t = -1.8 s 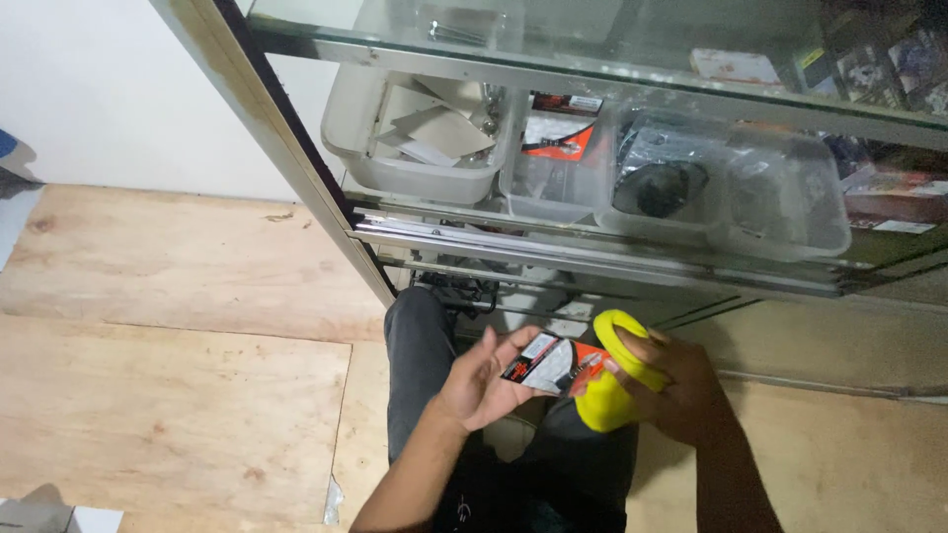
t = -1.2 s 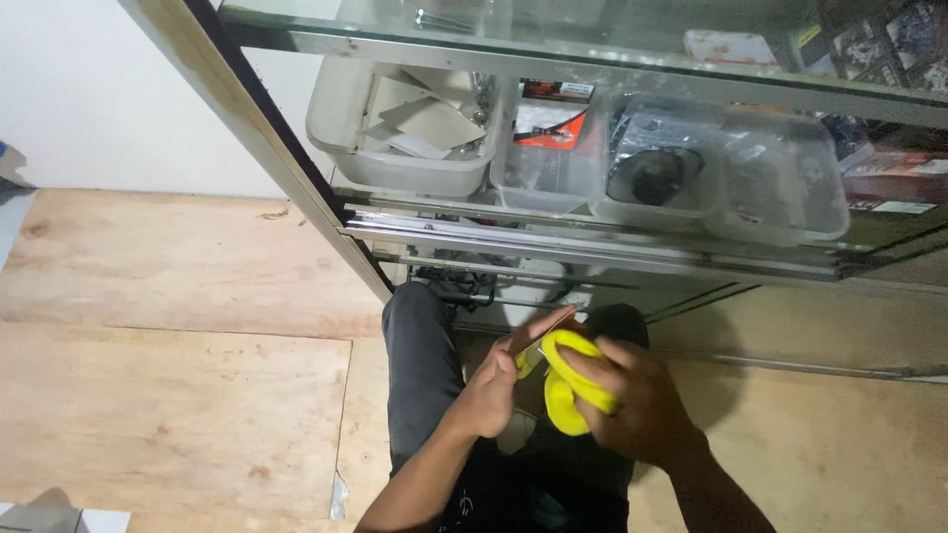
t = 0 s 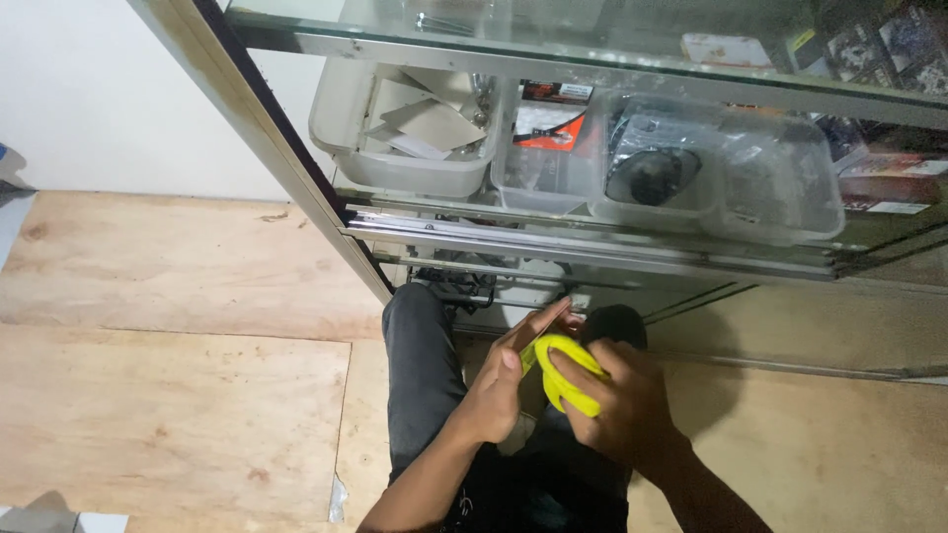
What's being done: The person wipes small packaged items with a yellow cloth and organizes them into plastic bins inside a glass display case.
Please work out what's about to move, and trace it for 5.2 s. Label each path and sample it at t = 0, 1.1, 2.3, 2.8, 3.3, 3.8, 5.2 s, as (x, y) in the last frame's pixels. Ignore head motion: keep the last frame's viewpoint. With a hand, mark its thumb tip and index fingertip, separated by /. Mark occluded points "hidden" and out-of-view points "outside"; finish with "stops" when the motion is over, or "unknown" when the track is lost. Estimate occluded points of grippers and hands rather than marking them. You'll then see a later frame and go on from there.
yellow cloth: (567, 373) (565, 381) (553, 427) (543, 427) (564, 431) (551, 426) (546, 395)
orange and black packet with white back: (533, 355) (539, 339) (514, 332) (501, 324) (506, 329) (511, 328) (519, 340)
left hand: (507, 348)/(569, 303) (518, 348)/(568, 299) (448, 308)/(551, 293) (441, 345)/(502, 300) (462, 368)/(502, 274) (456, 351)/(527, 306) (464, 345)/(547, 297)
right hand: (566, 399)/(553, 355) (557, 393)/(547, 360) (553, 406)/(539, 350) (547, 415)/(531, 378) (573, 392)/(537, 398) (544, 403)/(532, 373) (555, 418)/(539, 352)

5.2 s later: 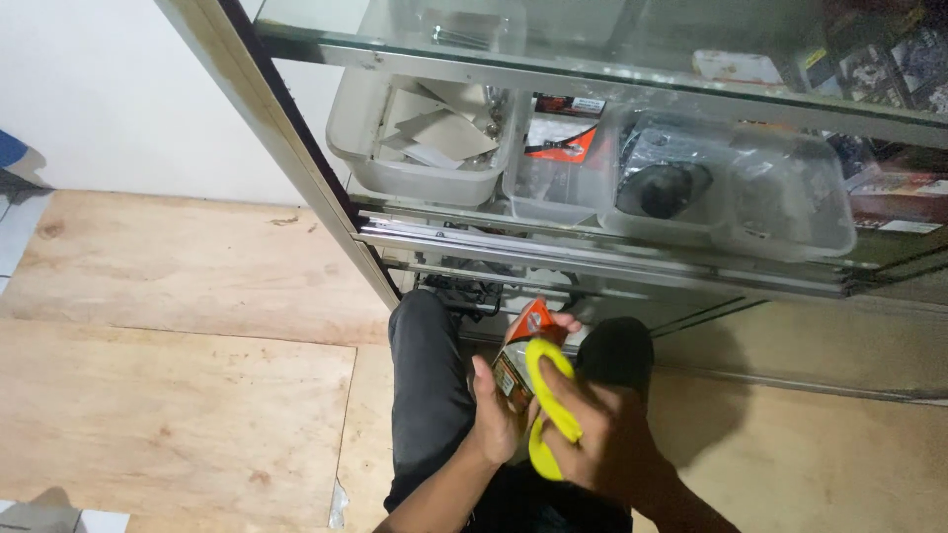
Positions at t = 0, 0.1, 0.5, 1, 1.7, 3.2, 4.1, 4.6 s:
yellow cloth: (550, 407) (560, 399) (544, 415) (563, 435) (578, 416) (584, 421) (550, 411) (526, 431)
orange and black packet with white back: (523, 352) (522, 352) (513, 349) (517, 358) (530, 404) (547, 362) (502, 343) (496, 335)
left hand: (468, 357)/(552, 310) (477, 360)/(544, 329) (445, 348)/(545, 310) (454, 352)/(550, 356) (563, 449)/(570, 351) (531, 389)/(557, 310) (509, 416)/(513, 278) (470, 385)/(512, 279)
right hand: (558, 431)/(542, 363) (566, 410)/(553, 347) (545, 433)/(536, 376) (565, 429)/(553, 386) (586, 453)/(552, 377) (584, 406)/(573, 365) (553, 395)/(548, 354) (542, 449)/(509, 418)

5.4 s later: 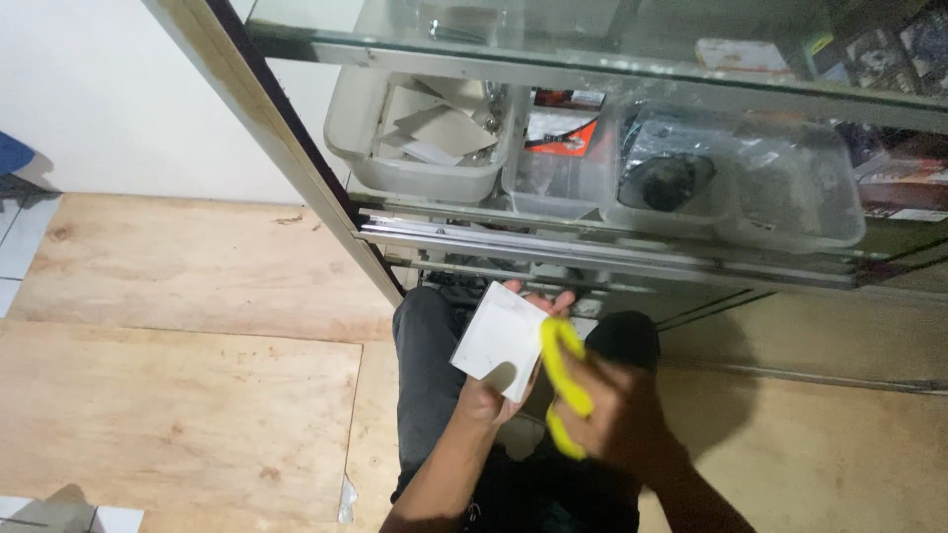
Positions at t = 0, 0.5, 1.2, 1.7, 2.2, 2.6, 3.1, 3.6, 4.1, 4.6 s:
yellow cloth: (564, 385) (565, 381) (580, 370) (555, 391) (544, 395) (567, 368) (577, 385) (600, 413) (560, 406) (565, 392)
orange and black packet with white back: (501, 341) (498, 332) (533, 354) (513, 343) (536, 349) (536, 351) (552, 335) (552, 380) (547, 356) (538, 373)
left hand: (486, 401)/(517, 285) (457, 333)/(502, 275) (494, 339)/(558, 306) (454, 334)/(530, 288) (474, 329)/(558, 298) (481, 344)/(555, 301) (512, 325)/(543, 305) (519, 323)/(575, 357) (509, 321)/(571, 348) (517, 329)/(556, 352)
right hand: (566, 396)/(560, 346) (567, 404)/(561, 342) (580, 386)/(571, 322) (564, 431)/(547, 366) (549, 415)/(534, 357) (573, 385)/(569, 325) (585, 380)/(581, 339) (595, 365)/(590, 361) (559, 416)/(544, 366) (568, 411)/(545, 356)

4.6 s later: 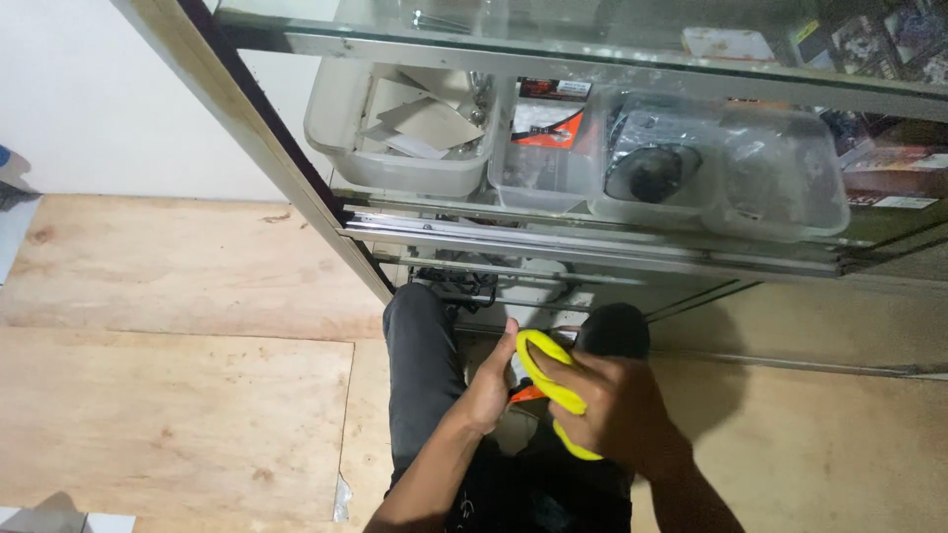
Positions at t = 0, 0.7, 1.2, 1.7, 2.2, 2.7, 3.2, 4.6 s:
yellow cloth: (555, 388) (568, 388) (584, 374) (589, 396) (565, 367) (587, 391) (596, 390) (554, 451)
orange and black packet with white back: (529, 370) (531, 378) (530, 371) (528, 367) (536, 391) (529, 375) (529, 361) (511, 363)
left hand: (507, 326)/(547, 348) (510, 328)/(547, 369) (502, 319)/(564, 365) (501, 314)/(563, 358) (519, 327)/(571, 364) (505, 321)/(563, 374) (485, 318)/(559, 343) (449, 336)/(544, 324)
right hand: (560, 408)/(535, 353) (568, 400)/(537, 355) (598, 396)/(561, 342) (602, 423)/(562, 368) (577, 391)/(550, 356) (594, 415)/(564, 361) (603, 418)/(576, 347) (559, 447)/(541, 412)

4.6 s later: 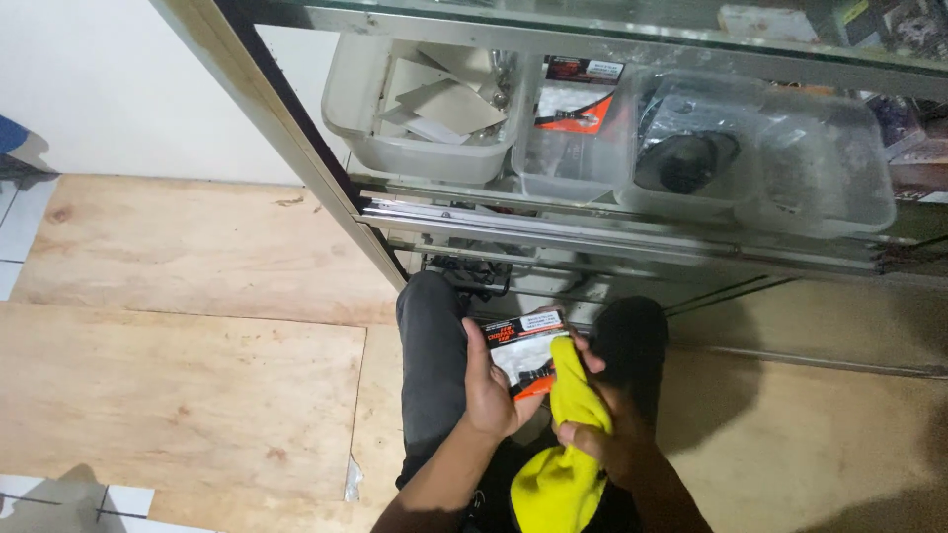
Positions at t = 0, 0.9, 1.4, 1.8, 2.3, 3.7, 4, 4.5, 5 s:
yellow cloth: (566, 441) (567, 443) (612, 431) (614, 433) (619, 430) (552, 442) (549, 450) (544, 413) (550, 410)
orange and black packet with white back: (526, 352) (516, 348) (553, 363) (554, 362) (559, 361) (521, 314) (524, 309) (533, 311) (543, 316)
left hand: (463, 323)/(561, 313) (445, 323)/(546, 308) (522, 333)/(561, 346) (527, 334)/(554, 375) (545, 329)/(573, 362) (462, 334)/(524, 269) (472, 321)/(525, 266) (485, 320)/(544, 284) (497, 322)/(568, 303)
right hand: (572, 437)/(553, 401) (572, 438)/(558, 419) (601, 426)/(579, 371) (602, 417)/(580, 368) (599, 412)/(577, 367) (562, 418)/(547, 407) (551, 433)/(542, 421) (545, 425)/(539, 373) (550, 421)/(539, 370)

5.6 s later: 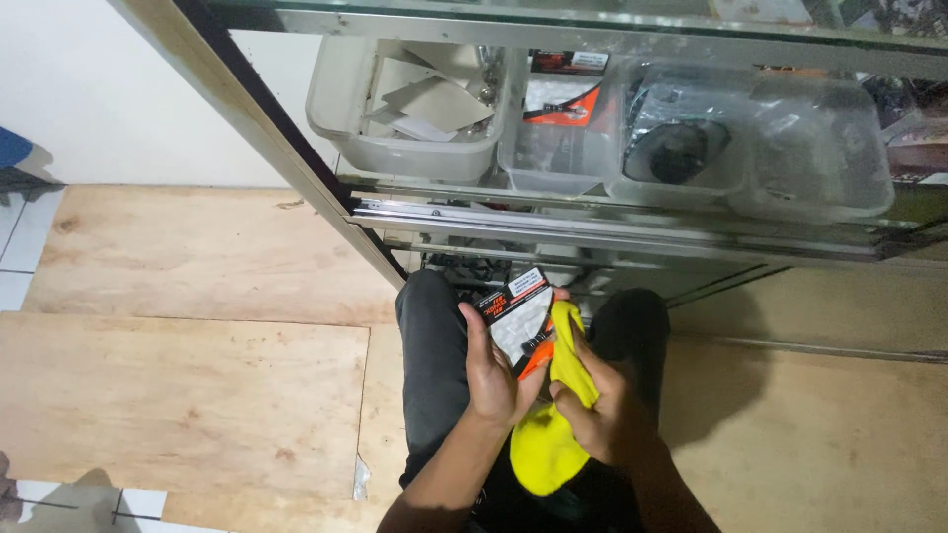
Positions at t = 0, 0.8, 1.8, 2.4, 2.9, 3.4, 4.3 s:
orange and black packet with white back: (520, 323) (517, 327) (499, 322) (504, 323) (512, 324) (489, 309) (512, 318)
left hand: (460, 308)/(548, 288) (459, 322)/(544, 294) (431, 310)/(520, 281) (435, 312)/(528, 285) (442, 312)/(536, 290) (416, 300)/(507, 271) (443, 304)/(537, 283)
right hand: (563, 395)/(563, 337) (550, 405)/(546, 345) (550, 409)/(543, 378) (562, 418)/(558, 360) (553, 431)/(530, 375) (557, 422)/(533, 369) (568, 417)/(542, 360)

